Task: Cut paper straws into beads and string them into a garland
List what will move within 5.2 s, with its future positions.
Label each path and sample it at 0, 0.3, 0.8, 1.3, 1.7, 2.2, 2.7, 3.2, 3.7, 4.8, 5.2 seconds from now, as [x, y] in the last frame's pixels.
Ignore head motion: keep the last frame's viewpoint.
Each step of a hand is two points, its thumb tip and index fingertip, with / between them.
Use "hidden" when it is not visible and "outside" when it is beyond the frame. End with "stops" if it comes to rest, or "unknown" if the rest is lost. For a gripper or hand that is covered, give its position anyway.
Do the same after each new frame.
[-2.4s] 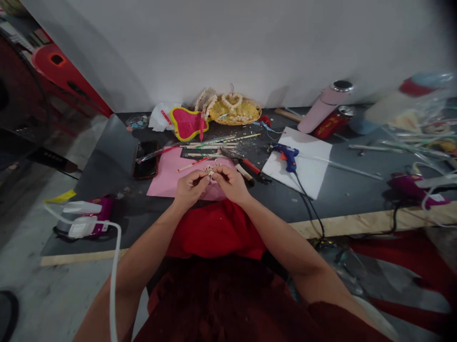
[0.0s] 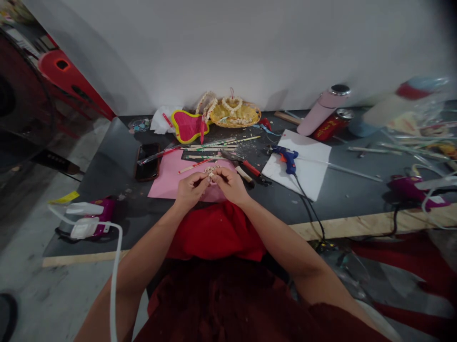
red-handled metal cutters: [239, 161] [239, 161] [239, 161] [239, 161] [239, 161] [239, 161] [239, 161] [239, 161] [238, 162] [211, 168] [211, 168]
small cream paper-straw bead piece: [211, 175] [211, 175] [210, 174] [211, 175] [211, 175] [211, 175] [202, 172] [198, 168] [198, 168] [189, 163] [191, 166]
left hand: [210, 179]/[211, 181] [210, 179]/[211, 181] [210, 179]/[211, 180] [209, 179]/[211, 180] [209, 179]/[211, 181] [209, 179]/[211, 180] [206, 175]/[207, 179] [200, 171]/[201, 175] [201, 171]/[202, 175] [191, 165]/[194, 167] [195, 168]/[197, 172]
right hand: [212, 176]/[212, 178] [212, 176]/[212, 178] [213, 175]/[212, 178] [213, 176]/[213, 179] [213, 176]/[212, 179] [213, 176]/[212, 179] [219, 172]/[216, 172] [229, 168]/[226, 166] [239, 170]/[242, 169] [226, 184]/[217, 172] [227, 184]/[217, 174]

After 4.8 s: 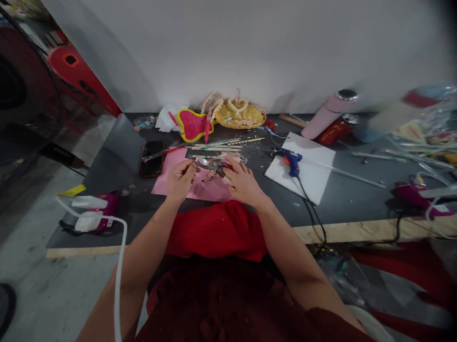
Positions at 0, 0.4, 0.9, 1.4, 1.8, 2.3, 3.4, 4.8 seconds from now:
left hand: [197, 164]/[199, 165] [200, 167]/[202, 171] [202, 168]/[203, 174] [200, 168]/[202, 172] [201, 170]/[201, 178] stops
right hand: [230, 183]/[221, 172] [230, 184]/[221, 173] [227, 181]/[222, 162] stops

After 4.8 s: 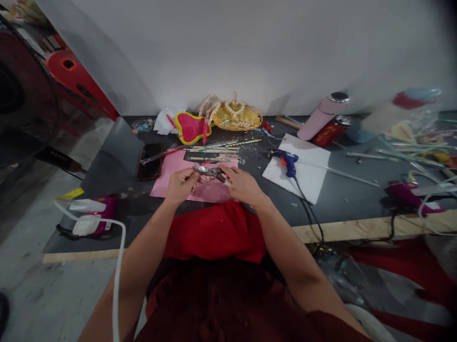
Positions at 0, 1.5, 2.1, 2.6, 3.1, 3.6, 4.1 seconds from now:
red-handled metal cutters: [217, 174] [238, 163] stops
small cream paper-straw bead piece: [196, 171] [210, 181] hidden hidden hidden hidden [211, 173]
left hand: [199, 173]/[201, 180] [209, 186]/[214, 191] [207, 178]/[212, 176] [205, 176]/[207, 172] [206, 176]/[207, 175] [205, 175]/[207, 173] [212, 178]/[211, 177]
right hand: [228, 183]/[219, 166] [216, 178]/[218, 191] [225, 172]/[223, 173] [231, 174]/[223, 169] [229, 178]/[220, 175] [221, 179]/[218, 178] [217, 177]/[214, 179]

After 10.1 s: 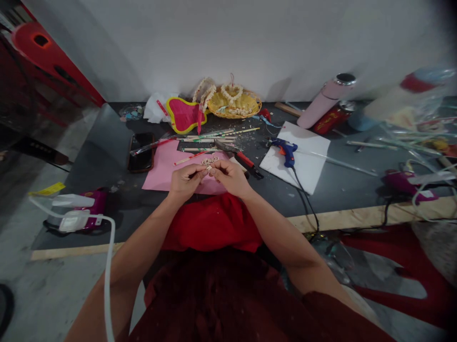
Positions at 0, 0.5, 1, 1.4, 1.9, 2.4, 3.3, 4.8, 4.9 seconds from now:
red-handled metal cutters: [234, 154] [234, 154] [234, 154] [234, 154] [234, 154] [234, 154] [249, 138] [210, 161] [211, 162]
small cream paper-straw bead piece: [208, 168] [208, 168] [208, 167] [208, 168] [207, 168] [197, 161] [196, 158] [187, 156] [187, 156]
left hand: [207, 172]/[210, 169] [206, 173]/[209, 170] [206, 173]/[210, 170] [206, 173]/[209, 170] [204, 174]/[209, 171] [200, 165]/[201, 162] [197, 161]/[198, 160] [192, 158]/[193, 158] [193, 158]/[194, 159]
right hand: [209, 170]/[210, 173] [208, 169]/[209, 173] [209, 169]/[209, 173] [208, 169]/[208, 172] [209, 170]/[208, 173] [224, 162]/[218, 162] [238, 149]/[240, 148] [223, 174]/[215, 165] [222, 173]/[215, 165]

